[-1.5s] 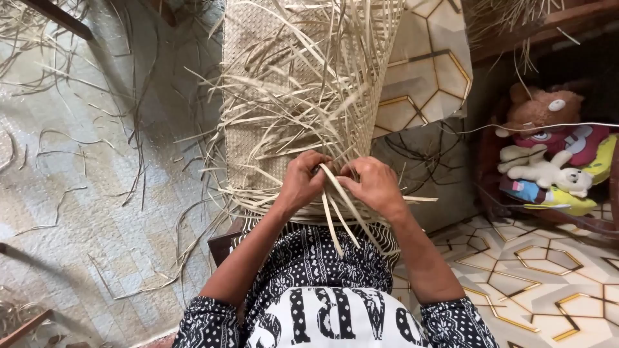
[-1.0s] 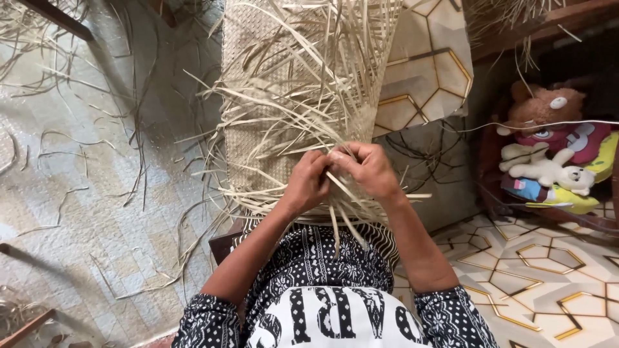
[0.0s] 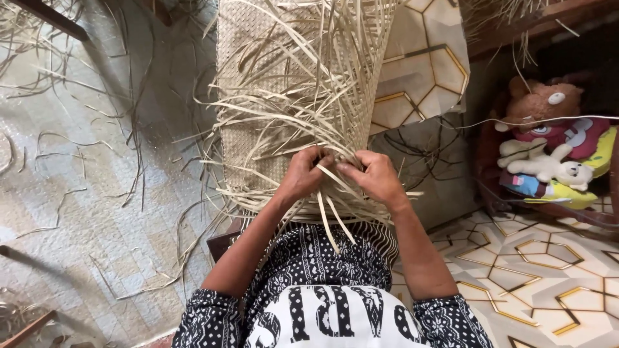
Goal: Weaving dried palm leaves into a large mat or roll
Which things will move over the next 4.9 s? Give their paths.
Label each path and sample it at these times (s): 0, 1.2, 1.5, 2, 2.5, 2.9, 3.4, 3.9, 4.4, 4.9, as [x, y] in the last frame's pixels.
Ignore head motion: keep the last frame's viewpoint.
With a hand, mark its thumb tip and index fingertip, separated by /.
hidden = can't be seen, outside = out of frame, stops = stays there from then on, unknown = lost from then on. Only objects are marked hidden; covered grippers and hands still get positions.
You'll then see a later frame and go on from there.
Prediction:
bunch of dried palm leaf strips: [335, 158] [340, 153] [341, 148] [336, 140] [346, 150] [348, 150] [349, 141] [341, 132] stops
left hand: [335, 162]/[335, 165] [335, 165]/[337, 165] [338, 160]/[337, 160] [334, 166]/[337, 163] [339, 160]/[342, 159] [341, 161]/[346, 160] [340, 162]/[339, 162] [341, 160]/[339, 161] [341, 155]/[345, 159] [342, 154]/[343, 157]
right hand: [336, 170]/[353, 175] [344, 170]/[357, 168] [341, 153]/[342, 160] [335, 148]/[342, 147] [347, 175]/[360, 174] [348, 164]/[356, 179] [341, 154]/[347, 163] [345, 137]/[352, 138] [342, 136]/[345, 135] [345, 134]/[352, 135]

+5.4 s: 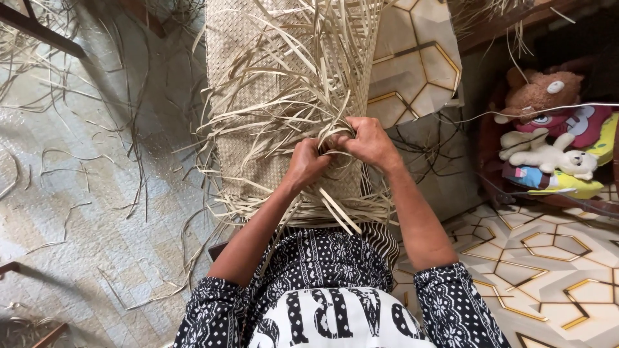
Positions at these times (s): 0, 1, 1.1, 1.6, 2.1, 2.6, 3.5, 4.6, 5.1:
bunch of dried palm leaf strips: [332, 134] [342, 147] [343, 143] [341, 140] [338, 137] [347, 142] [371, 151] [315, 138] [317, 151]
left hand: [335, 159]/[335, 160] [329, 161]/[336, 158] [332, 159]/[338, 160] [333, 166]/[335, 159] [329, 159]/[332, 160] [334, 157]/[335, 153] [320, 144]/[326, 147] [239, 19]/[244, 42] [288, 146]/[284, 169]
right hand: [336, 142]/[341, 143] [340, 171]/[348, 167] [350, 161]/[355, 157] [334, 147]/[337, 148] [336, 144]/[338, 131] [359, 171]/[370, 132] [535, 234]/[560, 244] [355, 193]/[362, 197] [364, 180]/[365, 189]

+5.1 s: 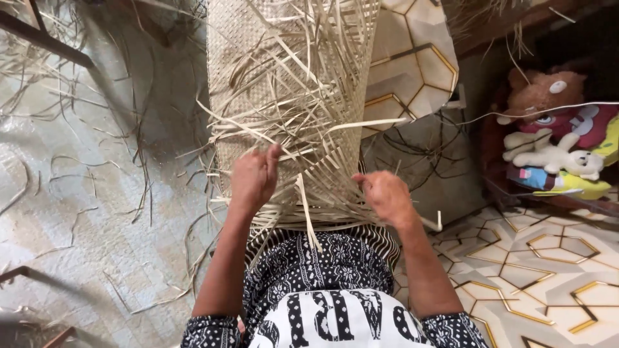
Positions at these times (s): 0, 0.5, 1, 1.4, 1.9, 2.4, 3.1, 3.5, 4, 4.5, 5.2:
bunch of dried palm leaf strips: [311, 153] [319, 152] [329, 149] [326, 150] [328, 146] [323, 149] [308, 154] [299, 159] [304, 156] [300, 158] [292, 165]
left hand: [282, 149]/[280, 171] [326, 167]/[327, 169] [333, 168]/[337, 141] [333, 162]/[336, 147] [347, 154]/[339, 157] [342, 147]/[331, 156] [300, 163]/[300, 163] [290, 177]/[296, 172] [289, 179]/[292, 177] [271, 176]/[265, 171] [292, 177]/[293, 177]
right hand: [359, 181]/[361, 190] [342, 145]/[333, 137] [344, 149]/[343, 140] [339, 146]/[336, 138] [344, 148]/[345, 144] [283, 222]/[279, 221] [326, 147]/[323, 143] [311, 151]/[310, 149] [326, 150]/[321, 144] [320, 153]/[324, 148] [289, 156]/[291, 156]

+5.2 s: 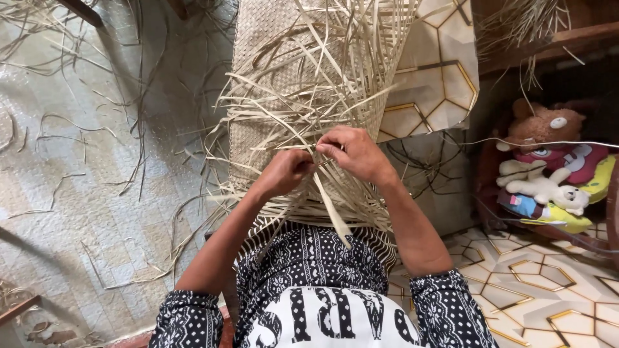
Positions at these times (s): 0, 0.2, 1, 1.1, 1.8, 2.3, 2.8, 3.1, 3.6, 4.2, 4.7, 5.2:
bunch of dried palm leaf strips: [315, 158] [318, 160] [336, 170] [336, 172] [335, 156] [340, 167] [338, 161] [337, 154] [342, 160] [351, 155] [344, 144] [354, 155]
left hand: [310, 171]/[311, 170] [316, 173]/[321, 172] [331, 176]/[330, 175] [333, 176]/[332, 175] [329, 172]/[328, 172] [330, 172]/[332, 167] [338, 171]/[337, 170] [330, 173]/[332, 170] [334, 166]/[338, 169] [340, 168]/[342, 167] [341, 167]/[335, 169] [343, 164]/[338, 170]
right hand: [318, 148]/[319, 149] [315, 155]/[318, 154] [344, 186]/[345, 185] [338, 188]/[342, 186] [337, 158]/[338, 152] [346, 187]/[349, 183] [342, 163]/[341, 164] [341, 160]/[342, 156] [344, 185]/[357, 190] [349, 169]/[352, 173] [344, 154]/[346, 148] [356, 169]/[371, 175]

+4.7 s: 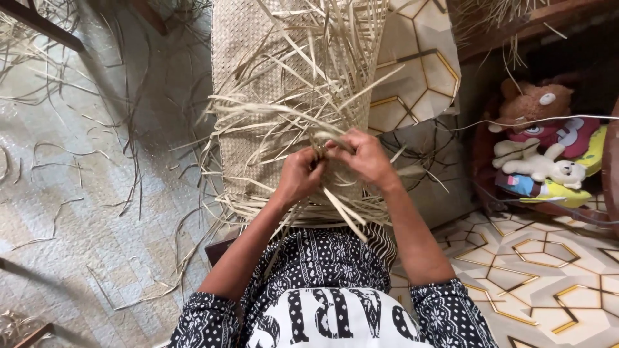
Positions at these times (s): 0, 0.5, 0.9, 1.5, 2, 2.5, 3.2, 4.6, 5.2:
bunch of dried palm leaf strips: [327, 145] [338, 155] [336, 147] [335, 145] [340, 148] [341, 133] [345, 144] [342, 133] [348, 140]
left hand: [327, 168]/[321, 170] [328, 164]/[324, 170] [336, 164]/[333, 168] [332, 165]/[329, 173] [334, 160]/[333, 162] [336, 158]/[336, 164] [337, 157]/[336, 163] [340, 155]/[342, 156] [344, 155]/[340, 157]
right hand: [327, 155]/[328, 149] [339, 169]/[355, 173] [337, 160]/[342, 169] [333, 158]/[342, 153] [342, 167]/[364, 164] [340, 147]/[348, 140] [344, 160]/[360, 172] [343, 143]/[352, 144] [344, 163]/[346, 151]

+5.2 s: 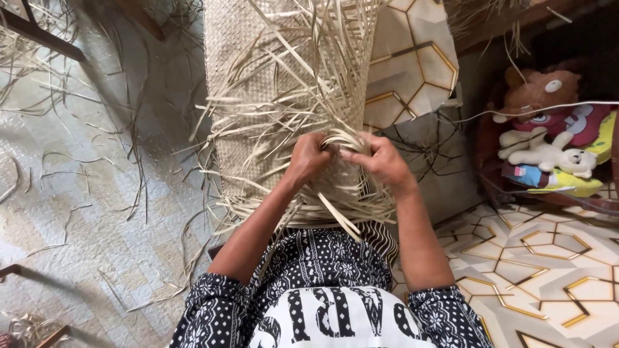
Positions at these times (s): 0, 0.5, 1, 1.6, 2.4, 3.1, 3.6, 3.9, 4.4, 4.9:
bunch of dried palm leaf strips: [341, 139] [345, 135] [339, 125] [341, 135] [350, 139] [290, 121] [359, 194] [374, 211] [332, 142] [326, 140]
left hand: [338, 154]/[335, 156] [337, 153]/[338, 156] [337, 148]/[333, 152] [330, 152]/[334, 146] [330, 143]/[330, 138] outside [362, 205]/[355, 182] [356, 208]/[354, 187] [365, 214]/[362, 203] [356, 179]/[361, 177]
right hand: [337, 163]/[339, 151] [345, 147]/[347, 151] [339, 135]/[344, 131] [339, 154]/[348, 137] [347, 188]/[351, 183] [364, 217]/[365, 185] [367, 211]/[367, 191] [426, 253]/[454, 230] [336, 135]/[331, 138] [337, 141]/[341, 142]

